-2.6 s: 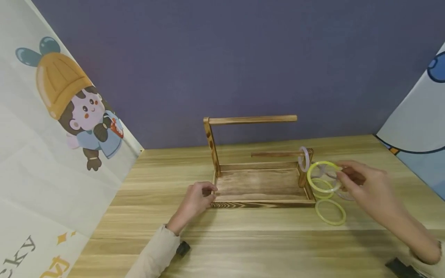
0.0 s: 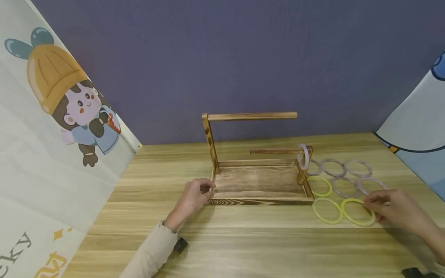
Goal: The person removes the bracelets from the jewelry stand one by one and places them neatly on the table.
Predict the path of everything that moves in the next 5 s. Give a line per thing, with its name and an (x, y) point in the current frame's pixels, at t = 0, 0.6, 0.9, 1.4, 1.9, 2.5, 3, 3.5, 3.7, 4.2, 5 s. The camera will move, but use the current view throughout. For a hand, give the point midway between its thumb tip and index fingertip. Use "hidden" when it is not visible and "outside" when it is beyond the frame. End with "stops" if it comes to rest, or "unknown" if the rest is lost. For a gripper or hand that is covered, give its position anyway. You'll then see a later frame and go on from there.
pale lilac bangle bracelet: (303, 157) (303, 157) (303, 157) (303, 157) (302, 157) (298, 154) (283, 154) (265, 153) (259, 153) (252, 152) (273, 162)
right hand: (368, 206) (368, 208) (366, 198) (322, 154) (304, 150) (303, 147) (288, 147) (268, 148) (262, 147) (255, 146) (281, 154)

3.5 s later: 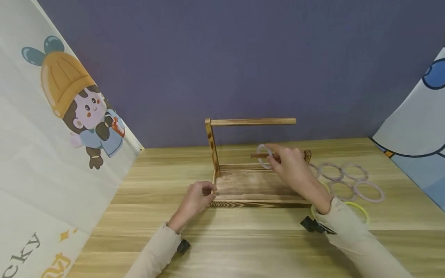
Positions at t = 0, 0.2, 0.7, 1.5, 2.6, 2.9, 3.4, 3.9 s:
pale lilac bangle bracelet: (265, 157) (260, 156) (252, 155) (273, 165) (351, 191) (365, 199) (379, 208) hidden
right hand: (269, 151) (263, 151) (256, 150) (281, 157) (366, 184) (380, 193) (396, 201) unknown

